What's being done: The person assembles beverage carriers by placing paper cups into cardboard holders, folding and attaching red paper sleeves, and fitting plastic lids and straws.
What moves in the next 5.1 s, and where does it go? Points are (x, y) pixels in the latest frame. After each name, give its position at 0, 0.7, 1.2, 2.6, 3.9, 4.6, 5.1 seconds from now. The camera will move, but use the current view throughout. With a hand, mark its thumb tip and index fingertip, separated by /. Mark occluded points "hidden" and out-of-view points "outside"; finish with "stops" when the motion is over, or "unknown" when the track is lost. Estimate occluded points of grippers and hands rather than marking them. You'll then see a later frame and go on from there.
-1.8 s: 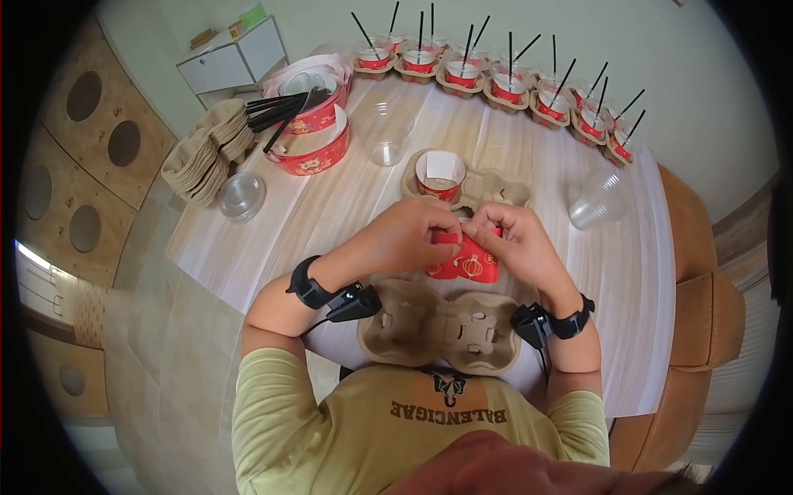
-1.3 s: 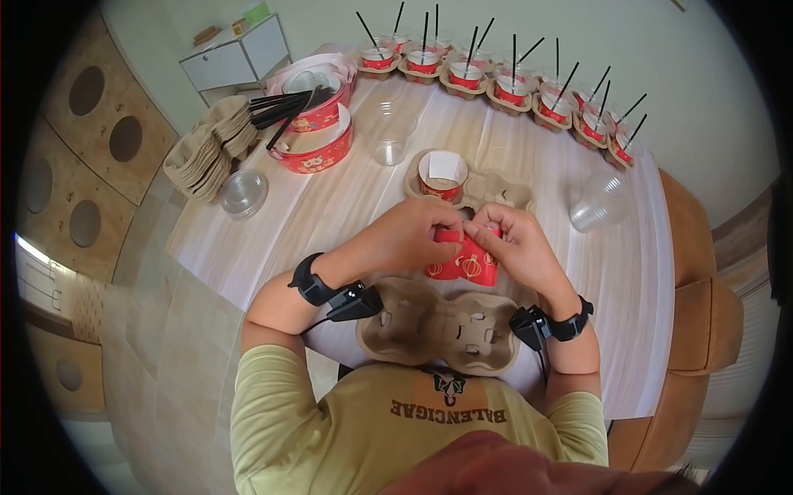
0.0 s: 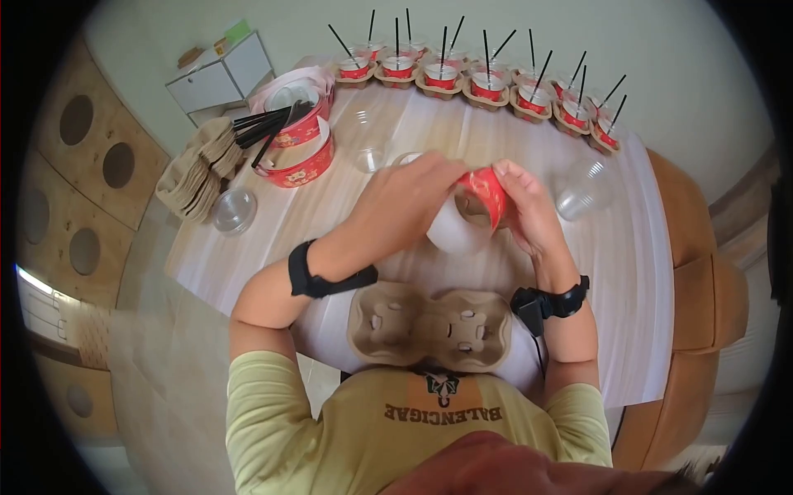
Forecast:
red paper sleeve: (468, 210) (492, 191) (496, 198) (485, 198) stops
clear plastic cup: (368, 139) (368, 139) (368, 139) (387, 120) (416, 167) stops
left hand: (452, 196)/(464, 166) (479, 169)/(481, 163) (485, 210)/(497, 171) (373, 150)/(371, 143) (276, 177)/(271, 165) (245, 225)/(239, 211) (353, 253)/(361, 229)
right hand: (499, 167)/(482, 170) (514, 180)/(513, 171) (514, 187)/(517, 188) (516, 184)/(513, 189) stops

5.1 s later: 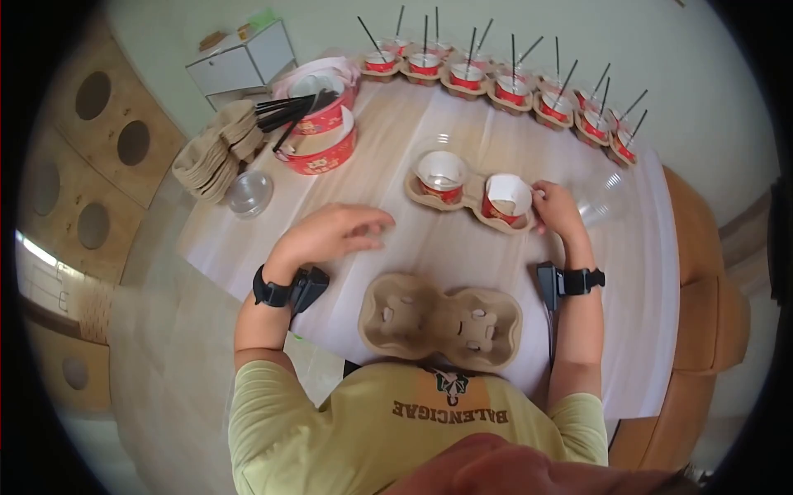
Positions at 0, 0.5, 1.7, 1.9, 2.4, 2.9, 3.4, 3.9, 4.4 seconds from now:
clear plastic cup: (601, 196) (600, 198) (606, 203) (583, 192) (513, 189) (505, 193) stops
stack of clear plastic lids: (249, 194) (249, 194) (249, 194) (249, 194) (249, 194) (253, 192) (273, 199) (278, 199) (286, 203)
left hand: (374, 243)/(383, 220) (382, 257)/(397, 239) (386, 261)/(403, 245) (387, 261)/(404, 245) (351, 225)/(359, 204) (271, 209)/(254, 175) (279, 220)/(272, 198) (290, 223)/(280, 174) (299, 230)/(291, 176)
right hand: (533, 190)/(530, 193) (596, 191)/(600, 185) (627, 205)/(626, 199) (603, 198)/(598, 187) (524, 222)/(515, 213) (522, 228)/(517, 192) (512, 241)/(503, 215) (489, 269)/(476, 249) (482, 272)/(468, 252)

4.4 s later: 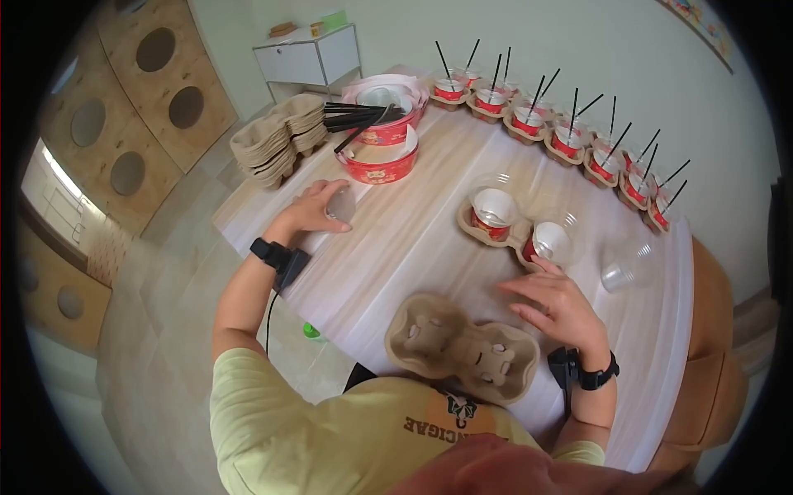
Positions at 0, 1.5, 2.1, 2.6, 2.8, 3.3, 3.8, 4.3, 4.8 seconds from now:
stack of clear plastic lids: (337, 204) (389, 222) stops
clear plastic lid: hidden (526, 233) (538, 233) (536, 243) (537, 247) (534, 248) (536, 253) (536, 250) (545, 250)
clear plastic lid: hidden (527, 235) (542, 232) (539, 241) (540, 244) (537, 247) (539, 252) (539, 247) (549, 249)
left hand: (344, 233)/(347, 180) (512, 226)/(536, 198) (506, 219)/(520, 214) (505, 230)/(511, 228) (509, 236)/(512, 237) (509, 237)/(507, 240) (511, 240)/(508, 243) (509, 235)/(508, 239) (511, 239)/(515, 238)
right hand: (516, 308)/(508, 287) (553, 231)/(537, 226) (569, 226)/(551, 232) (566, 231)/(553, 230) (567, 233)/(558, 228) (548, 243)/(566, 205) (542, 246)/(557, 211) (555, 240)/(562, 217) (575, 229)/(573, 216)

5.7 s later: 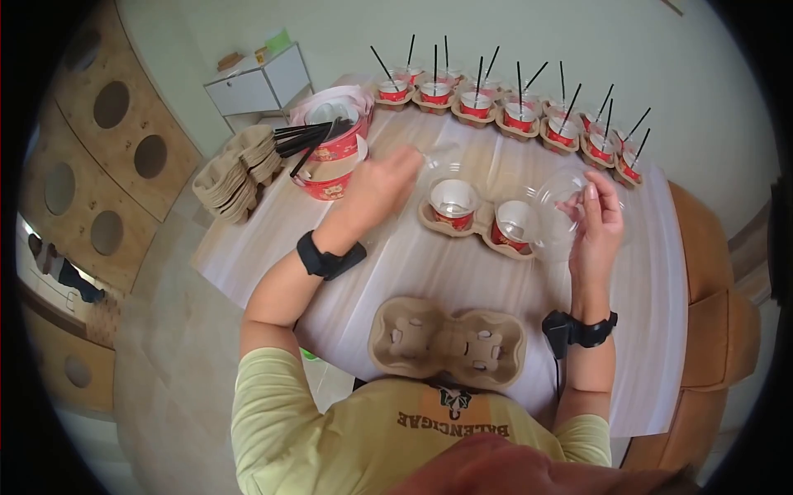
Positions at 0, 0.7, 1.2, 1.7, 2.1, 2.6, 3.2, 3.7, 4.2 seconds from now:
clear plastic lid: (434, 166) (452, 188) (459, 192) (459, 196) (454, 187) stops
clear plastic lid: (560, 213) (564, 212) (568, 211) (557, 209) (521, 227) (503, 285) (523, 209) (518, 208) (512, 210)
left hand: (405, 174)/(408, 164) (444, 226)/(462, 198) (463, 237)/(491, 178) (462, 238)/(489, 180) (463, 216)/(481, 167) (474, 262)/(489, 251) (408, 253)/(419, 238) (385, 260)/(392, 252) (331, 208)/(332, 197)

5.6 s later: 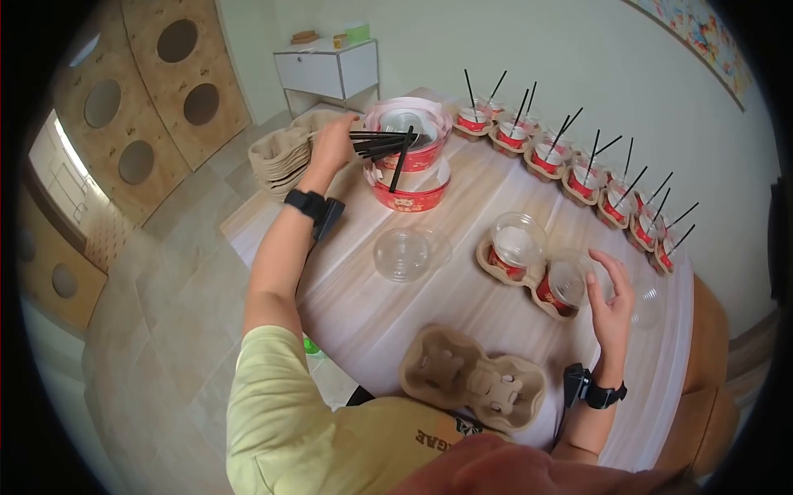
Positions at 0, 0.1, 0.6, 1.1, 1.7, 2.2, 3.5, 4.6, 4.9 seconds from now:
black straw: hidden hidden hidden hidden hidden hidden (368, 131) (535, 280) (543, 262)
black straw: hidden hidden hidden hidden hidden hidden hidden (546, 277) (557, 251)
black straw: hidden hidden hidden hidden hidden (390, 131) (369, 113) (550, 276) (555, 230)
left hand: (348, 130)/(357, 117) (349, 126)/(358, 115) (364, 130)/(365, 129) (361, 122)/(361, 121) (369, 140)/(369, 136) (362, 144)/(360, 136) (338, 138)/(330, 132) (518, 263)/(523, 243) (547, 257)/(550, 244)
right hand: (591, 277)/(594, 255) (591, 276)/(594, 256) (589, 281)/(591, 263) (586, 280)/(585, 264) (583, 284)/(583, 268) unknown

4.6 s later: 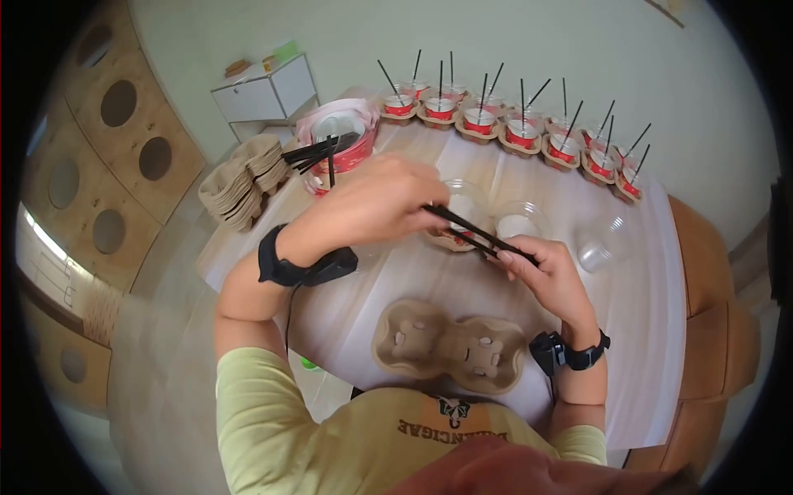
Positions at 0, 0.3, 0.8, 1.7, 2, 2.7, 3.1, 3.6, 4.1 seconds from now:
black straw: (468, 239) (472, 219) (481, 225) (462, 188) stops
black straw: (481, 233) (488, 205) (523, 184) (567, 187) (548, 189) (536, 213) stops
black straw: (478, 230) (474, 185) (521, 166) (555, 151) (530, 157) (538, 153) (539, 173) (343, 209) (302, 137)
left hand: (437, 226)/(437, 205) (466, 213)/(470, 199) (453, 169)/(457, 185) (479, 169)/(462, 177) (474, 172)/(463, 177) (432, 200)/(435, 180) (405, 232)/(415, 218) (332, 203)/(339, 204) (293, 127)/(296, 133)
right hand: (504, 255)/(499, 256) (506, 239)/(491, 240) (530, 222)/(512, 221) (559, 197)/(554, 195) (540, 199)/(539, 200) (550, 194)/(549, 198) (547, 214)/(553, 220) (500, 264)/(497, 249) (549, 255)/(554, 234)

